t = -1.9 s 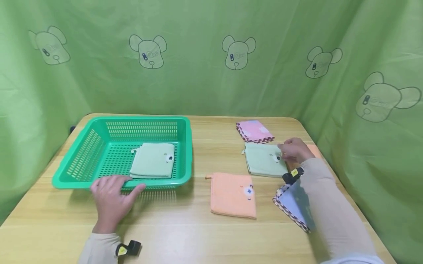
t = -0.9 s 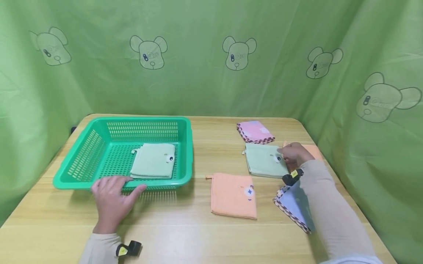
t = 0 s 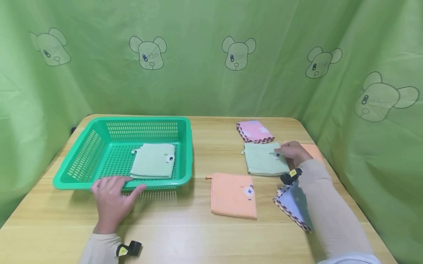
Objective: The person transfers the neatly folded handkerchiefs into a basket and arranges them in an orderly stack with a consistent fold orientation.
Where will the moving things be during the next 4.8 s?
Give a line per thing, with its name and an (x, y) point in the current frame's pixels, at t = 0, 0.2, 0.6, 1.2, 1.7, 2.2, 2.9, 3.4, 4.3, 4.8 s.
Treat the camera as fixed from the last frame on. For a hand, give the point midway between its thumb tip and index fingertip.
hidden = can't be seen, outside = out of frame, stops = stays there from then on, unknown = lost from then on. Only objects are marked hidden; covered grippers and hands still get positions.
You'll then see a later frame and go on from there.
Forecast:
light green folded handkerchief with bear face: (265, 158) (265, 158) (264, 157) (262, 156) (261, 155) (259, 154) (258, 151) (257, 150) (252, 147) (249, 145)
right hand: (287, 149) (286, 149) (285, 149) (283, 143) (280, 142) (279, 139) (276, 135) (276, 133) (271, 128) (268, 127)

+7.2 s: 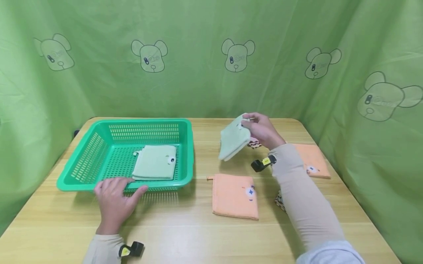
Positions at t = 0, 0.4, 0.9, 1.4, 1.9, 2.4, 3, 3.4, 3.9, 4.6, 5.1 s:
light green folded handkerchief with bear face: (235, 138) (231, 136) (227, 134) (223, 131) (220, 126) (216, 123) (209, 121) (203, 122) (195, 123) (186, 125) (182, 129)
right hand: (252, 120) (249, 118) (245, 116) (241, 113) (239, 109) (235, 105) (229, 104) (224, 104) (215, 105) (206, 109) (202, 113)

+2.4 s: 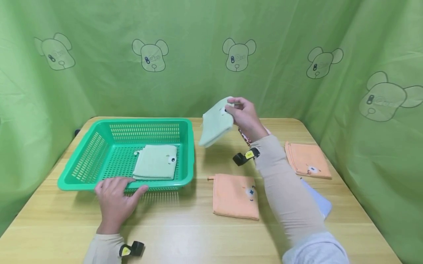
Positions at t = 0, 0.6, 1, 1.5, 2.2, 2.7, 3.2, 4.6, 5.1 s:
light green folded handkerchief with bear face: (217, 122) (210, 121) (204, 121) (196, 123) (187, 125) (183, 128) (180, 131) (171, 133) (170, 136)
right hand: (236, 105) (230, 104) (225, 104) (216, 105) (207, 109) (203, 112) (200, 114) (190, 116) (185, 119)

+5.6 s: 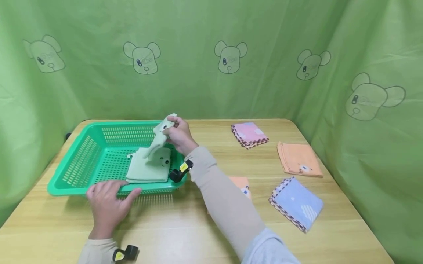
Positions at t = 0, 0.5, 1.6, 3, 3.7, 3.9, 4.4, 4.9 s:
light green folded handkerchief with bear face: (159, 138) (154, 140) (143, 143) (142, 153) (146, 160) stops
right hand: (176, 125) (174, 129) (161, 133) (163, 147) (167, 153) (167, 151) (169, 147) (169, 145)

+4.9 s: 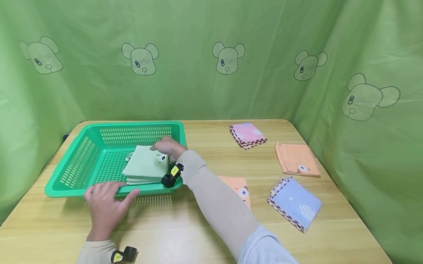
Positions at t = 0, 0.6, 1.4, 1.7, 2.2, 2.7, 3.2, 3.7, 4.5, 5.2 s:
right hand: (168, 145) (166, 145) (169, 141) (168, 138) (170, 135) (177, 130) (187, 125) (202, 119) (228, 121) (241, 127)

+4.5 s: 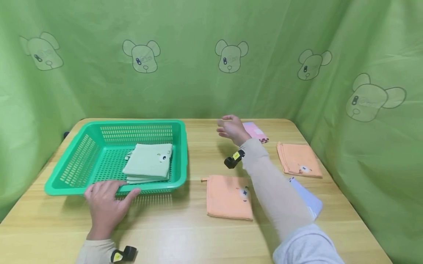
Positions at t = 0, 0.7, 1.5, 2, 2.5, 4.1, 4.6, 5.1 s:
pink handkerchief with checkered border: (254, 132) (254, 132) (254, 132) (246, 132) (241, 138) (235, 138) (236, 137) (238, 141)
right hand: (229, 121) (243, 126) (255, 131) (251, 136) (262, 133) (261, 147) (261, 140) (260, 138)

